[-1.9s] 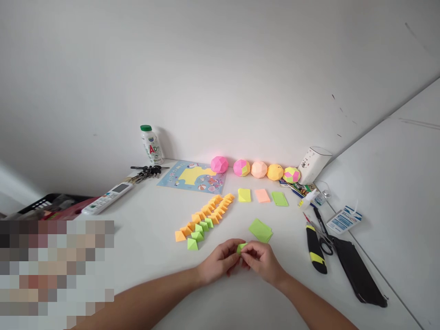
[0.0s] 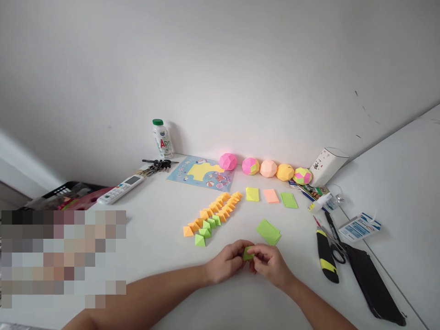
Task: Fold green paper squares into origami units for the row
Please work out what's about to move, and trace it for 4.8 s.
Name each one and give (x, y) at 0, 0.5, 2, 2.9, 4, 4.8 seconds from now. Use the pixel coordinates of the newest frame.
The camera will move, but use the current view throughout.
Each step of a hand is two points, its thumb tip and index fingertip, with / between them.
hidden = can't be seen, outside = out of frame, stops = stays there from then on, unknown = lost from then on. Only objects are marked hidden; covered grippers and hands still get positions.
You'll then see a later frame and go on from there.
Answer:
folded green origami unit: (247, 254) (249, 247) (254, 221) (239, 233) (249, 203) (250, 204)
left hand: (246, 263)/(257, 251) (250, 251)/(252, 244) (253, 279)/(260, 262) (240, 238)/(244, 233) (256, 293)/(259, 252) unknown
right hand: (252, 260)/(247, 256) (253, 253)/(248, 247) (261, 220)/(259, 223) (246, 228)/(244, 234) (257, 202)/(253, 201) (269, 239)/(266, 236)

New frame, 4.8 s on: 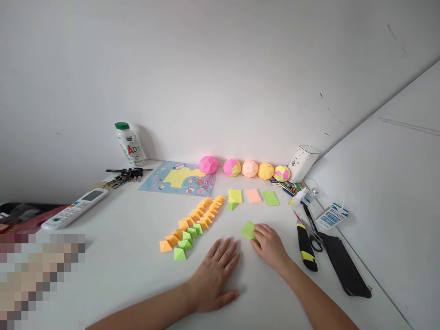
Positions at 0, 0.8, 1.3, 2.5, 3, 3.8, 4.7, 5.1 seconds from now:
green paper square: (250, 231) (251, 232) (252, 234) (239, 257) (234, 257) (232, 257) (234, 262) (234, 261)
right hand: (254, 238)/(250, 236) (254, 238)/(251, 240) (256, 236)/(251, 239) (249, 251)/(243, 254) (249, 266)/(238, 269) (239, 261)/(245, 264) (239, 259)/(240, 257) (240, 258)/(240, 257)

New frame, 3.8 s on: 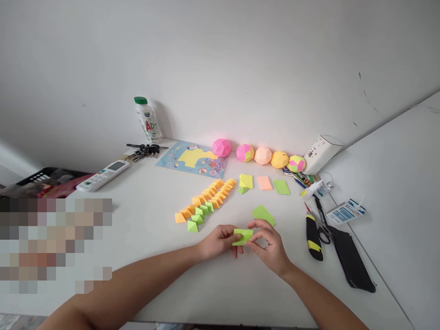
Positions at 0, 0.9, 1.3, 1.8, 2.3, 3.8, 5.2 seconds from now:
right hand: (248, 241)/(253, 244) (248, 239)/(248, 238) (248, 239)/(248, 238) (248, 238)/(248, 238) (249, 238)/(247, 236) (250, 237)/(246, 237) (242, 248)/(240, 233)

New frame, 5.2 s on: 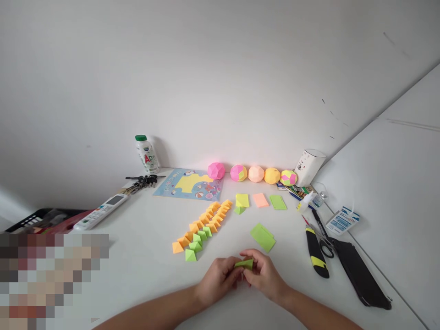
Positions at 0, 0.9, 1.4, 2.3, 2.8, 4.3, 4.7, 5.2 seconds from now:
green paper square: (244, 264) (240, 256) (243, 260) (243, 254) (243, 260) stops
left hand: (243, 267)/(246, 273) (239, 261)/(241, 270) (245, 266)/(242, 273) (241, 257)/(238, 264) (238, 253)/(239, 261) (244, 267)/(241, 275) (244, 267)/(242, 276) (245, 268)/(238, 273)
right hand: (243, 272)/(239, 256) (256, 260)/(250, 249) (247, 265)/(242, 254) (250, 256)/(247, 249) (248, 259)/(244, 251) (245, 259)/(249, 269) (244, 269)/(245, 270) (251, 261)/(249, 250)

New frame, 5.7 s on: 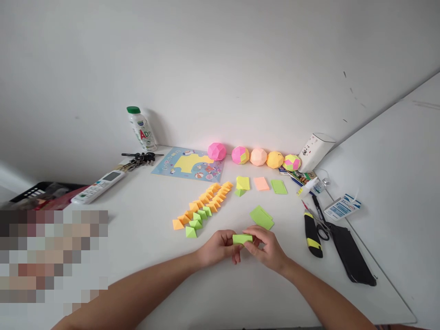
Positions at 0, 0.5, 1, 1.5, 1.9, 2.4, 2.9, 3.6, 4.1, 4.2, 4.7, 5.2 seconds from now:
left hand: (243, 246)/(239, 250) (242, 242)/(242, 247) (237, 228)/(242, 243) (237, 232)/(242, 232) (238, 231)/(241, 233) (241, 239)/(244, 235) (242, 242)/(244, 242) (242, 239)/(244, 243) stops
right hand: (246, 244)/(242, 234) (247, 242)/(240, 230) (247, 243)/(239, 227) (251, 242)/(239, 241) (245, 248)/(241, 248) (245, 243)/(246, 249) (246, 241)/(246, 245) (246, 240)/(246, 244) (246, 239)/(247, 244) (246, 239)/(248, 244) (246, 238)/(248, 243) (247, 235)/(247, 239)

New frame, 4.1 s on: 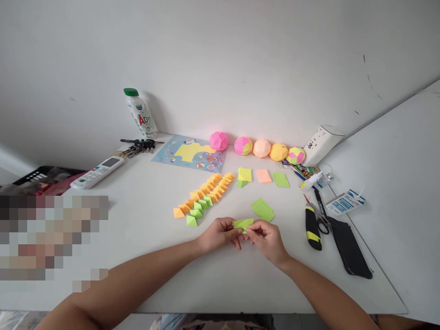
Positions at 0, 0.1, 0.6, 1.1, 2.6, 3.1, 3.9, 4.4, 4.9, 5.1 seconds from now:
left hand: (244, 230)/(243, 233) (244, 230)/(243, 233) (244, 230)/(243, 234) (243, 228)/(242, 232) (243, 238)/(237, 242) (244, 231)/(235, 238) (243, 230)/(237, 233) (242, 222)/(238, 232) (241, 220)/(238, 233) (243, 226)/(238, 235)
right hand: (247, 230)/(248, 235) (247, 230)/(249, 235) (247, 229)/(249, 234) (248, 227)/(248, 230) (244, 241)/(247, 242) (254, 233)/(256, 236) (253, 231)/(255, 236) (248, 232)/(253, 223) (249, 231)/(244, 225) (250, 230)/(247, 217)

